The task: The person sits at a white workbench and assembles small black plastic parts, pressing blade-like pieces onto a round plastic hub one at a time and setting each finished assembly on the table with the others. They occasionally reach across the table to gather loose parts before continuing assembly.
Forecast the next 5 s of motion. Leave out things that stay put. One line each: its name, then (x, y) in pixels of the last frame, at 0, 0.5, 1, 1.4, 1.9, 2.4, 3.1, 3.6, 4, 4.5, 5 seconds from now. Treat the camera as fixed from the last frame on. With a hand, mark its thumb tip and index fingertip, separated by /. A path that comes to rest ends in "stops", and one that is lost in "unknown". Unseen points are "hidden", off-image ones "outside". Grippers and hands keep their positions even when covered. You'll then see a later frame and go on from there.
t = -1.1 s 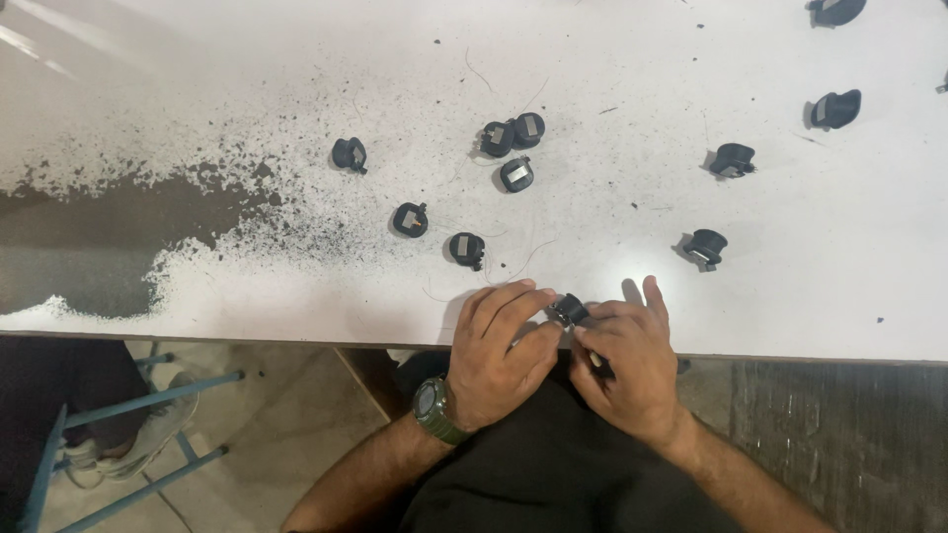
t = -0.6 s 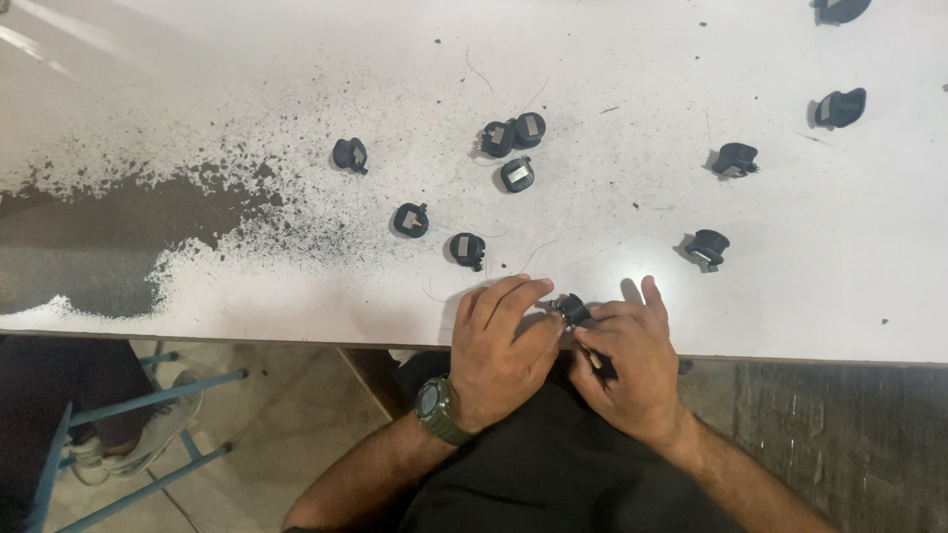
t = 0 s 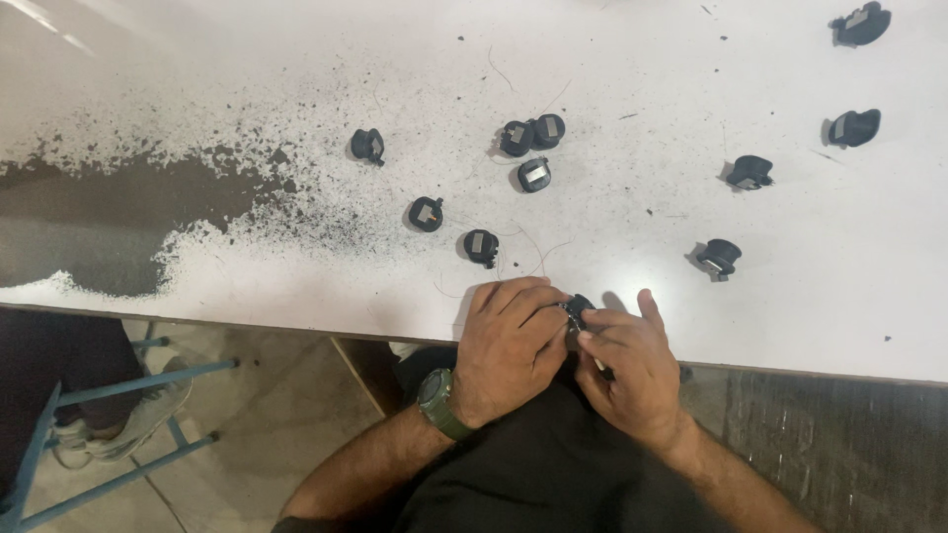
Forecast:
black round plastic hub with metal clip: (578, 311) (577, 307) (571, 308) (566, 314) (570, 316) (575, 315) (574, 316) (589, 322) (592, 313) (705, 213) (733, 168)
small cream-tipped hand tool: (601, 366) (604, 323) (606, 280) (601, 295) (603, 297) (607, 296) (604, 295) (610, 363) (612, 362) (719, 262) (643, 224)
left hand: (561, 329)/(562, 318) (560, 329)/(562, 317) (552, 328)/(553, 294) (549, 332)/(552, 317) (555, 340)/(557, 325) (568, 337)/(568, 324) (553, 326)/(549, 317) (568, 338)/(558, 331) (568, 339)/(559, 331) (422, 306)/(421, 295) (338, 249)/(324, 227)
right hand: (585, 345)/(588, 338) (584, 344)/(581, 336) (584, 339)/(600, 297) (577, 339)/(590, 304) (576, 341)/(590, 306) (582, 341)/(595, 304) (581, 345)/(597, 307) (591, 349)/(604, 339) (593, 347)/(601, 337) (706, 263)/(711, 241) (648, 257)/(644, 244)

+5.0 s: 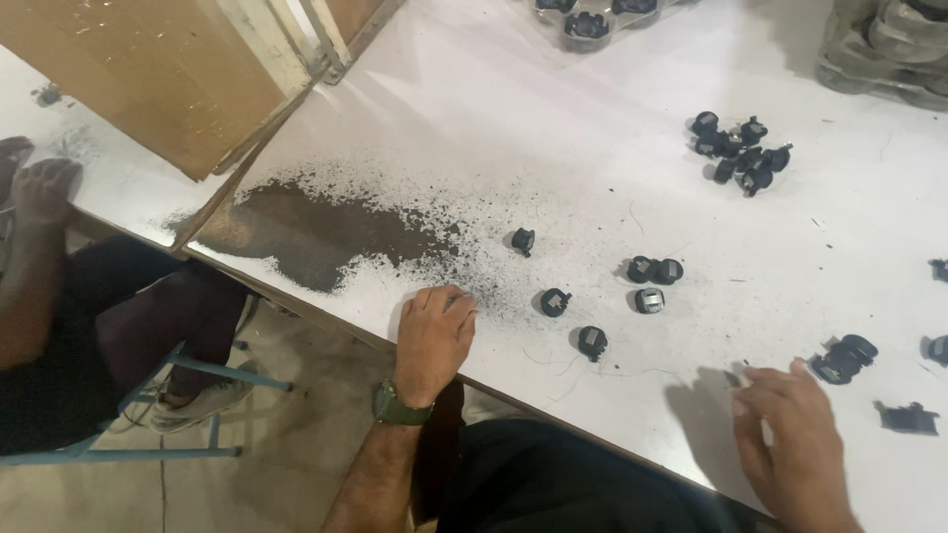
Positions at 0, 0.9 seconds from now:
small cream-tipped hand tool: (741, 378) (678, 384)
left hand: (474, 315)/(472, 296) (473, 290)/(456, 269)
right hand: (741, 409)/(740, 396) (663, 407)/(672, 392)

